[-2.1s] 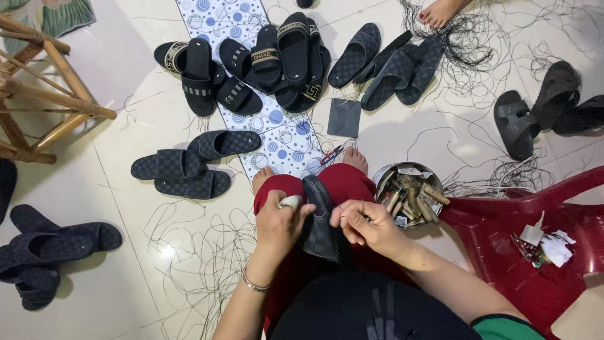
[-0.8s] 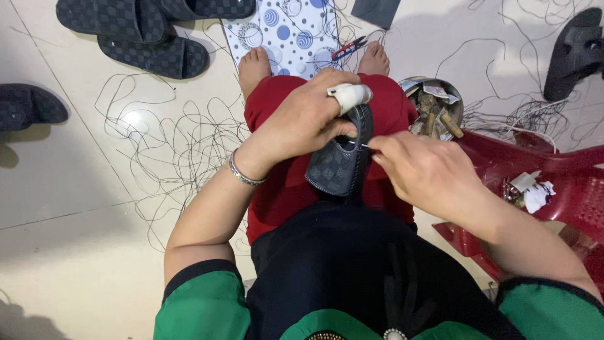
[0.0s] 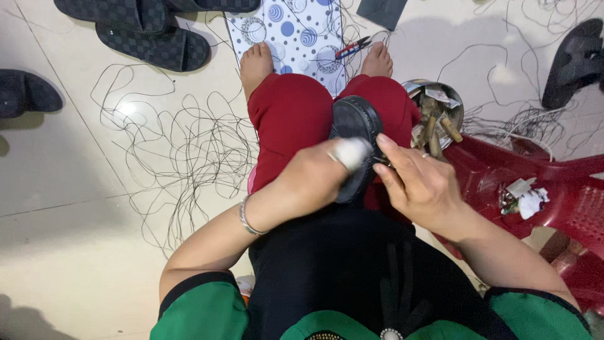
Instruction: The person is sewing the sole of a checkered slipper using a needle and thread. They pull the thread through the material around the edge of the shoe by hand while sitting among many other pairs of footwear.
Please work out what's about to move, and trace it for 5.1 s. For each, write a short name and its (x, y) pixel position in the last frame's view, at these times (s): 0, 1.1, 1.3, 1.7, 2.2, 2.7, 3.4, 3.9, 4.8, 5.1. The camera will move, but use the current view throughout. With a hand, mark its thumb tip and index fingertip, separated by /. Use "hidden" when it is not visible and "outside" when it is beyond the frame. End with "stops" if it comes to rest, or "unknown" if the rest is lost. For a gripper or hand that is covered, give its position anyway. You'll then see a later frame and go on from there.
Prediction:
black checkered slipper: (355, 146) (349, 159) (353, 161) (346, 155) (346, 155) (346, 155) (346, 155) (345, 153) (349, 161) (349, 161)
wooden-handled sewing awl: (382, 161) (432, 203) (421, 186) (565, 120) (390, 174) (444, 152) (411, 158) (373, 146) (410, 159) (383, 150)
black sewing thread: hidden hidden hidden hidden hidden (308, 124) hidden hidden (292, 134) (291, 137)
left hand: (360, 166)/(357, 156) (330, 166)/(328, 147) (329, 161)/(329, 144) (320, 172)/(316, 170) (318, 105)/(331, 86) (288, 81)/(287, 74) (299, 117)/(290, 86) (360, 133)/(367, 95) (193, 76)/(193, 82) (253, 118)/(249, 115)
right hand: (380, 167)/(382, 141) (390, 197)/(383, 200) (404, 176)/(398, 170) (601, 92)/outside (381, 176)/(378, 159) (413, 147)/(398, 164) (413, 171)/(385, 152) (385, 150)/(380, 145) (598, 186)/(575, 166) (384, 156)/(386, 137)

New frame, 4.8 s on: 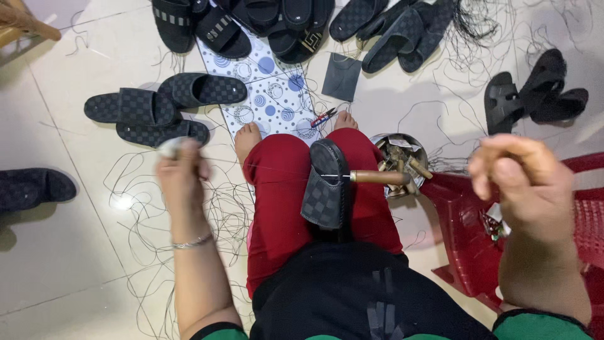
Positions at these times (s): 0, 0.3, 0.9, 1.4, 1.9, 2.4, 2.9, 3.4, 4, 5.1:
black checkered slipper: (327, 186) (327, 186) (324, 171) (325, 180) (323, 177) (323, 177) (323, 177) (323, 177) (320, 179) (332, 188)
wooden-handled sewing awl: (370, 177) (350, 175) (351, 178) (428, 182) (341, 195) (422, 164) hidden hidden (350, 173) hidden
black sewing thread: (278, 172) (279, 180) (323, 180) (367, 180) (327, 190) (359, 181) (282, 161) (223, 178) hidden hidden
left hand: (199, 145)/(199, 150) (248, 169)/(245, 167) (335, 213)/(328, 213) (310, 174)/(307, 149) (322, 197)/(319, 183) (286, 182)/(308, 182) (208, 124)/(235, 135) (181, 175)/(182, 183) (332, 161)/(335, 137) (321, 170)/(318, 147)
right hand: (493, 166)/(477, 157) (351, 178)/(349, 164) (351, 182)/(347, 166) (415, 194)/(396, 167) (346, 204)/(335, 190) (394, 167)/(405, 143) (374, 152)/(377, 174) (392, 184)/(374, 164) (353, 176)/(355, 167) (458, 144)/(445, 127)

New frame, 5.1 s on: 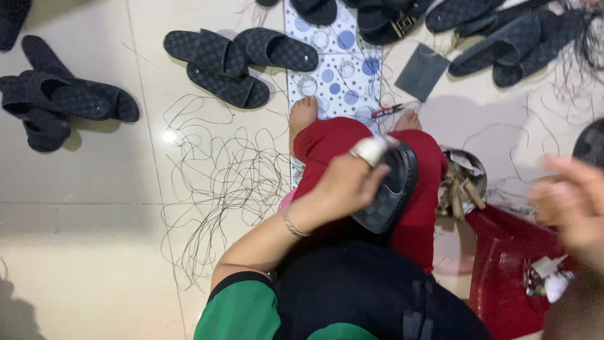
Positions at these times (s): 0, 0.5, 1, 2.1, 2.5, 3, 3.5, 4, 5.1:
black checkered slipper: (389, 188) (384, 183) (380, 184) (390, 182) (387, 182) (391, 173) (389, 180) (388, 184) (394, 173)
wooden-handled sewing awl: hidden (443, 193) (402, 175) (449, 195) (439, 191) (413, 180) (491, 208) (466, 212) (462, 222)
black sewing thread: hidden hidden hidden (422, 185) (425, 185) (428, 186) (431, 186) (427, 194) (417, 202)
left hand: (384, 167)/(389, 142) (354, 148)/(352, 129) (403, 169)/(403, 138) (369, 164)/(366, 159) (396, 200)/(390, 136) (378, 204)/(380, 199) (379, 173)/(386, 147) (385, 167)/(385, 148) (369, 167)/(367, 154)
right hand: (546, 188)/(538, 164) (442, 200)/(424, 188) (412, 180)/(409, 172) (457, 201)/(441, 187) (446, 190)/(417, 180) (418, 182)/(418, 168) (486, 215)/(472, 184) (453, 214)/(452, 212) (436, 215)/(426, 230)

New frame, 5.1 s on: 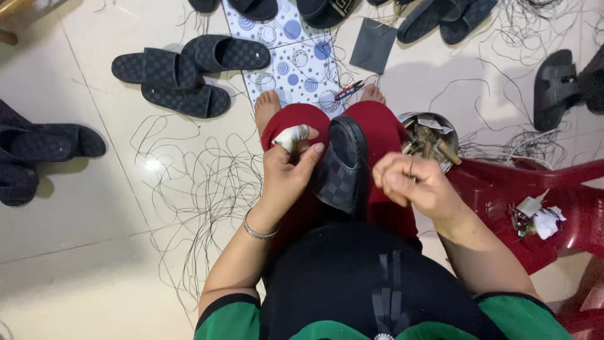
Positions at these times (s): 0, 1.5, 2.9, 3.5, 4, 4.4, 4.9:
black checkered slipper: (341, 166) (341, 166) (346, 141) (342, 151) (345, 156) (345, 156) (347, 148)
wooden-handled sewing awl: (412, 178) (425, 149) (365, 147) (381, 147) (394, 147) (366, 146) (369, 147)
left hand: (320, 149)/(315, 137) (365, 176)/(358, 148) (348, 171)/(340, 169) (323, 131)/(321, 109) (362, 166)/(347, 109) (344, 157)/(329, 134) (340, 189)/(348, 181)
right hand: (386, 177)/(383, 195) (391, 142)/(386, 135) (371, 144)/(370, 139) (488, 129)/(476, 110) (402, 146)/(369, 143) (370, 149)/(367, 136) (373, 153)/(371, 138)

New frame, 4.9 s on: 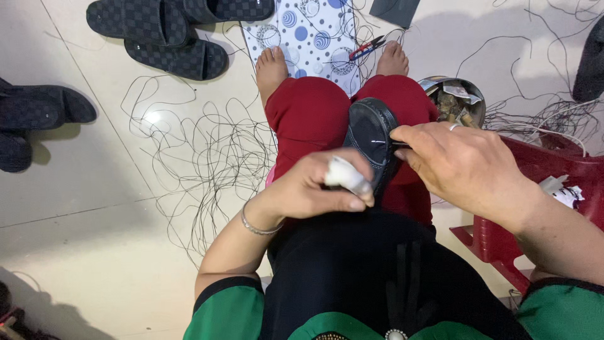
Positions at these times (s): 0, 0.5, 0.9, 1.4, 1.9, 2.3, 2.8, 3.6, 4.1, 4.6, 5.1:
black checkered slipper: (371, 144) (367, 154) (368, 152) (369, 153) (373, 159) (366, 157) (363, 187) (363, 187) (363, 187) (363, 187) (361, 154)
wooden-handled sewing awl: (398, 144) (402, 146) (421, 144) (414, 148) (458, 157) (457, 172) (419, 169) (464, 165) (502, 163) (445, 151) (451, 138)
black sewing thread: hidden (375, 144) (384, 148) (395, 152) (405, 157) (403, 158) hidden hidden hidden (302, 140) (327, 114)
left hand: (363, 202)/(371, 190) (362, 148)/(368, 140) (365, 146)/(362, 134) (363, 148)/(361, 140) (383, 145)/(377, 108) (357, 134)/(349, 111) (389, 163)/(389, 141) (263, 117)/(306, 111) (414, 177)/(402, 151) (232, 108)/(224, 107) (385, 130)/(383, 105)
right hand: (401, 150)/(402, 133) (397, 148)/(396, 130) (408, 140)/(391, 128) (403, 144)/(393, 130) (429, 158)/(427, 170) (423, 168)/(421, 157) (401, 162)/(396, 152) (442, 142)/(432, 155) (478, 147)/(465, 156) (446, 160)/(418, 149) (440, 165)/(416, 136)

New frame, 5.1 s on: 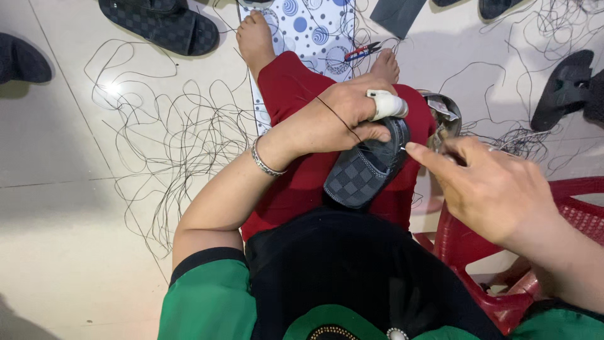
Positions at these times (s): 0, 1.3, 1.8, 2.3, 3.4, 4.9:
black checkered slipper: (367, 161) (366, 159) (377, 165) (372, 180) (379, 127) (386, 154)
wooden-handled sewing awl: (447, 155) (482, 161) hidden hidden (490, 170) (411, 153)
black sewing thread: (338, 117) (300, 136) hidden hidden hidden hidden
left hand: (394, 141)/(394, 116) (226, 101)/(225, 94) (387, 153)/(373, 149) (355, 176)/(356, 156) (396, 181)/(390, 146) (391, 203)/(396, 193)
right hand: (434, 179)/(414, 149) (463, 176)/(448, 147) (452, 156)/(441, 185) (463, 126)/(491, 122) (449, 164)/(436, 150) (415, 159)/(415, 139)

